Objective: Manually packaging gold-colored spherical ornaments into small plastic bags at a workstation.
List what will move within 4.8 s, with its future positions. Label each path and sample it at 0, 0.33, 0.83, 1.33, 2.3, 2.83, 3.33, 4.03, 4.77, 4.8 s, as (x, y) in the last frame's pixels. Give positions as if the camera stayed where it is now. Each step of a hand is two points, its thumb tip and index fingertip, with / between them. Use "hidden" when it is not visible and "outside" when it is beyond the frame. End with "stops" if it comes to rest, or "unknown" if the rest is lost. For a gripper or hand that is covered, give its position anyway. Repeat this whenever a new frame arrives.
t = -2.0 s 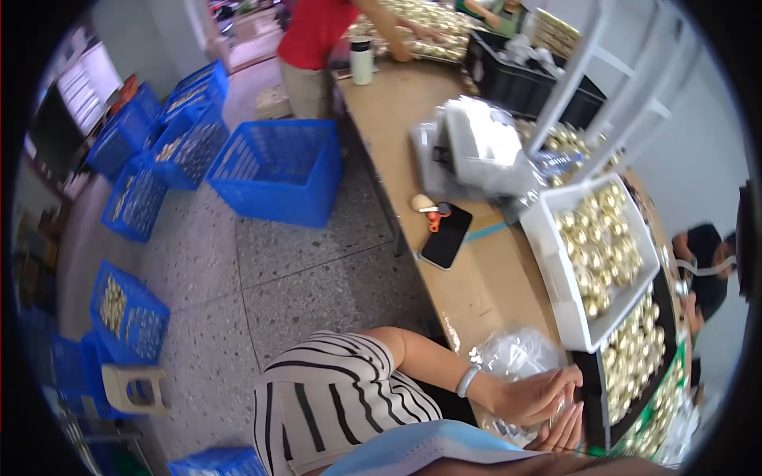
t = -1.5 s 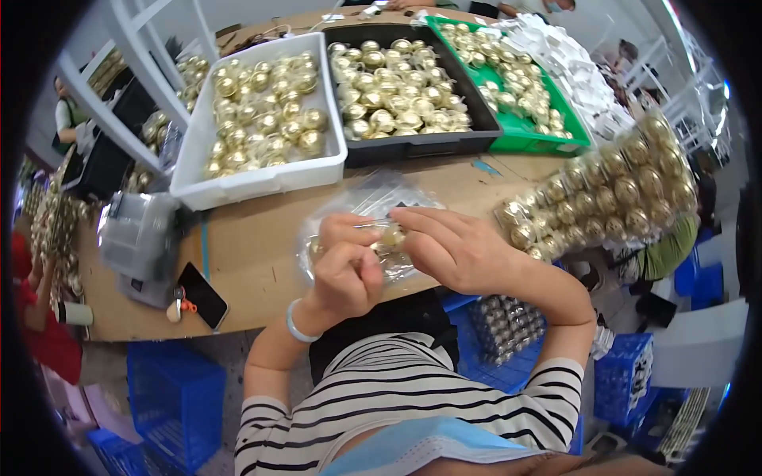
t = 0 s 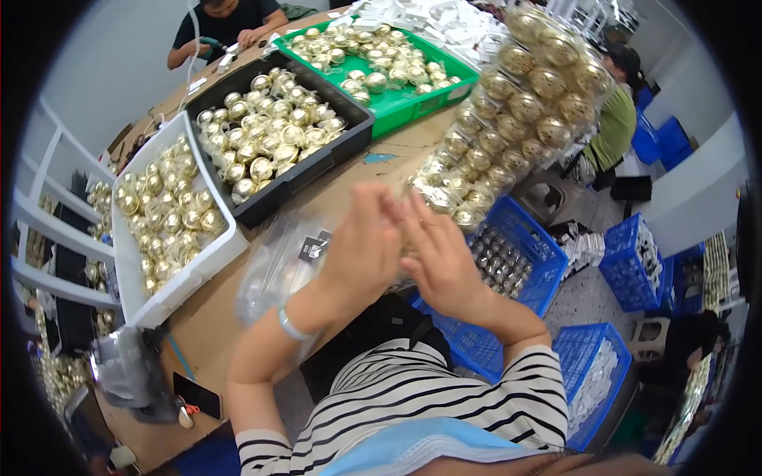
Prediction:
clear bag of gold ornaments: (402, 238) (465, 191) (451, 185) stops
clear plastic bag with black label: hidden (304, 278) (304, 277) (297, 276) (298, 286) (261, 318) (259, 325) (251, 328) (224, 309) (224, 306)
stack of clear plastic bags: (286, 271) (286, 271) (306, 289) (295, 289) stops
left hand: (384, 216)/(384, 198) (310, 267)/(277, 232) (287, 273)/(279, 265) (312, 277)/(303, 269) (290, 291)/(251, 251) (251, 342)/(233, 335) (226, 351)/(228, 335) (223, 359)/(208, 351) (287, 334)/(254, 380) (287, 333)/(253, 379)
right hand: (395, 266)/(401, 208) (492, 196)/(505, 187) (328, 254)/(331, 216) (332, 273)/(311, 262) (311, 296)/(306, 247) (274, 348)/(261, 302) (265, 345)/(255, 313) (262, 336)/(258, 320) (269, 317)/(265, 308) (269, 318)/(263, 303)

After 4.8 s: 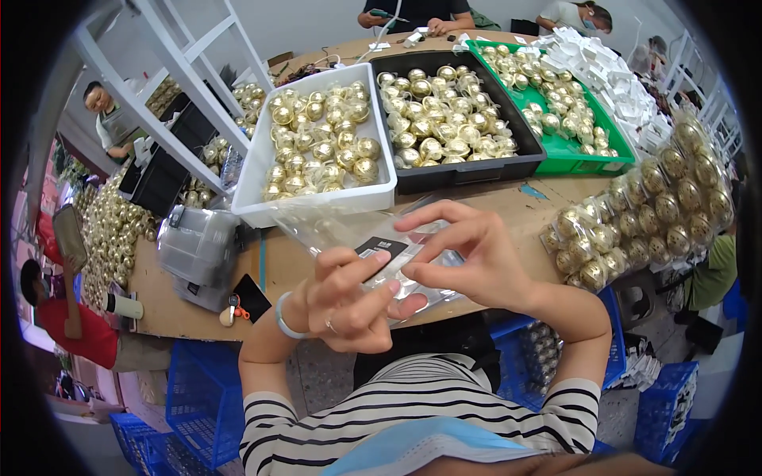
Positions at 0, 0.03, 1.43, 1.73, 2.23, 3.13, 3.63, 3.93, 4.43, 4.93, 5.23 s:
clear plastic bag with black label: (363, 248) (364, 245) (398, 262) (414, 263) stops
gold ball ornament: (366, 169) (366, 169) (361, 142) (410, 171) (443, 269) (364, 248) stops
gold ball ornament: hidden hidden hidden hidden hidden hidden hidden hidden (343, 75) (362, 103) (427, 176)
left hand: (414, 299)/(360, 323) (415, 298)/(360, 321) (396, 292)/(364, 251) (400, 290)/(409, 264) (389, 303)/(387, 260) (395, 302)/(400, 264) (393, 302)/(396, 263) stops
right hand: (411, 276)/(411, 266) (410, 277)/(411, 262) (360, 163)/(353, 134) (416, 183)/(408, 152) (458, 285)/(445, 251) (376, 149)/(367, 126) (365, 165)/(358, 142) (371, 167)/(371, 154) (339, 80)/(340, 83) (366, 115)/(362, 97) (433, 199)/(433, 151)

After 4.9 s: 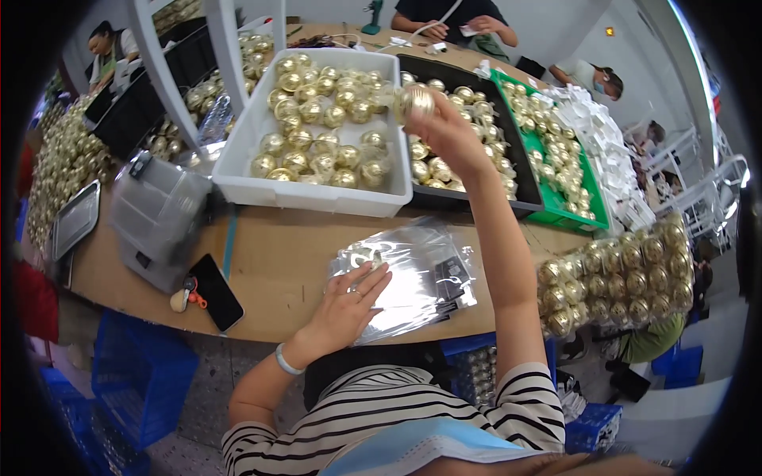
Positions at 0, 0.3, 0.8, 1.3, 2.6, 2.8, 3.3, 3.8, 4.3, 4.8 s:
gold ball ornament: (416, 104) (460, 203) (496, 248) (382, 292) (368, 294) (366, 295) hidden hidden hidden hidden
gold ball ornament: hidden hidden hidden hidden (495, 237) (446, 276) (400, 259) stops
gold ball ornament: hidden hidden hidden hidden hidden hidden hidden (439, 163) (452, 274) (403, 295)
left hand: (376, 312)/(390, 277) (373, 310)/(388, 273) (370, 314)/(383, 276) (374, 316)/(386, 271) (380, 312)/(390, 265) (379, 312)/(389, 260) (377, 314)/(406, 280) (382, 313)/(405, 277) (380, 311)/(401, 272) (372, 315)/(397, 287)
right hand: (412, 116)/(406, 94) (454, 226)/(461, 176) (473, 250)/(502, 232) (391, 309)/(387, 278) (480, 250)/(500, 230) (444, 296)/(449, 260) (425, 298)/(410, 251) (432, 177)/(447, 162) (449, 290)/(462, 258) (422, 303)/(407, 280)

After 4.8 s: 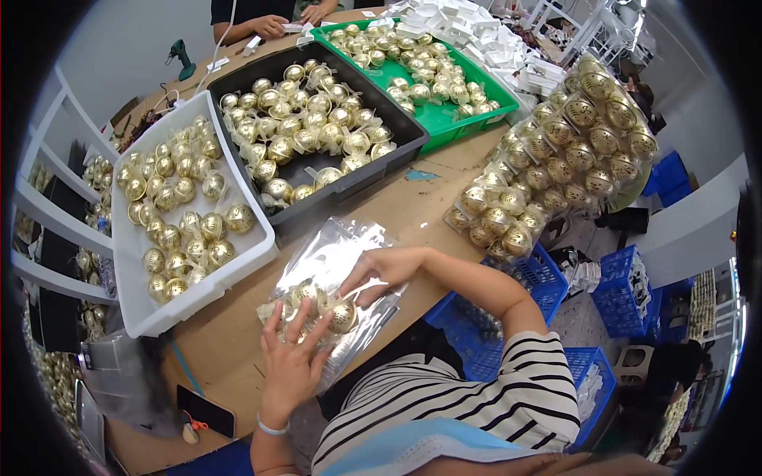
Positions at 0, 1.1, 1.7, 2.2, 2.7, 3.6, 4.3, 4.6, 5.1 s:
gold ball ornament: hidden hidden hidden (424, 252) (422, 246) (333, 272) stops
gold ball ornament: hidden hidden (379, 196) (398, 202) (398, 202) (398, 202) (403, 230) (413, 242) (353, 294)
left hand: (326, 350)/(327, 316) (338, 345)/(341, 316) (336, 339)/(337, 310) (332, 336)/(330, 307) (331, 338)/(329, 309) (334, 340)/(343, 304) (333, 338)/(339, 301) (333, 338)/(338, 299) (333, 332)/(314, 264)
right hand: (362, 311)/(336, 297) (407, 74)/(427, 63) (378, 213)/(379, 177) (414, 273)/(415, 234) (413, 264)/(421, 230) (383, 237)/(378, 218) (403, 236)/(396, 212) (398, 257)/(414, 224) (373, 299)/(359, 274)

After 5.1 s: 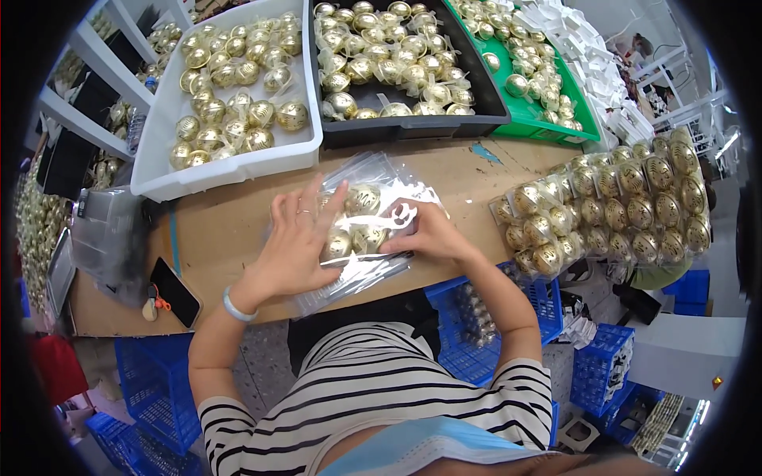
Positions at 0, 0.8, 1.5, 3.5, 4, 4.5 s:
clear plastic bag with black label: (354, 224) (324, 247) (330, 244) (324, 261) (320, 245) (329, 248)
left hand: (334, 266)/(348, 190) (322, 289)/(280, 241) (314, 267)/(289, 250) (308, 276)/(297, 269) (295, 254)/(281, 249) (319, 240)/(316, 227)
right hand: (388, 250)/(385, 221) (356, 283)/(352, 248) (353, 211)/(365, 192) (376, 291)/(369, 270) (361, 262)/(349, 235) (365, 259)/(360, 236)

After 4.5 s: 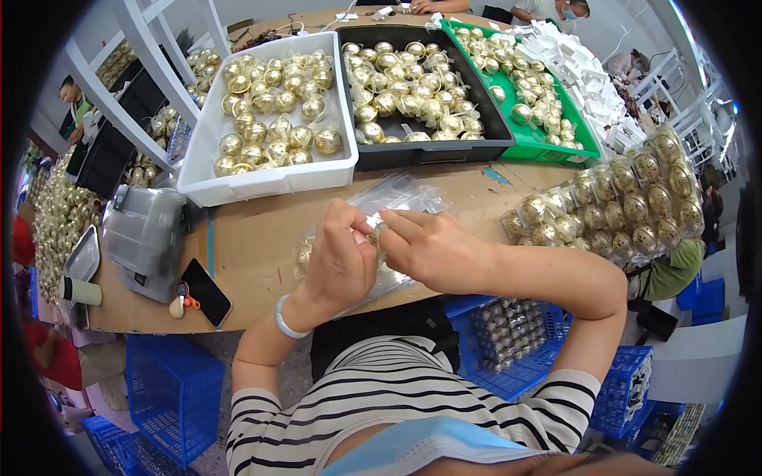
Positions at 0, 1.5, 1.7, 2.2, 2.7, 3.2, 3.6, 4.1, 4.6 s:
clear plastic bag with black label: (363, 248) (323, 182) (312, 180) (386, 256) (560, 232) stops
clear plastic bag with black label: hidden hidden hidden hidden (406, 246) (388, 244) (368, 257) (367, 252) (366, 260)
stack of clear plastic bags: (387, 220) (387, 220) (387, 220) (387, 220) (387, 220) (386, 250) (367, 263) stops
left hand: (358, 234)/(358, 218) (338, 231)/(326, 260) (347, 232)/(339, 266) (362, 257)/(340, 260) (403, 229)/(391, 183) (354, 245)/(359, 199) (354, 241)/(350, 201) (337, 217)/(336, 212) (372, 295)/(373, 249)
right hand: (395, 256)/(392, 234) (384, 215)/(386, 209) (380, 212)/(385, 208) (406, 246)/(386, 214) (579, 264)/(599, 254) (469, 244)/(499, 217) (398, 270)/(432, 238) (420, 254)/(405, 231) (426, 269)/(433, 266)

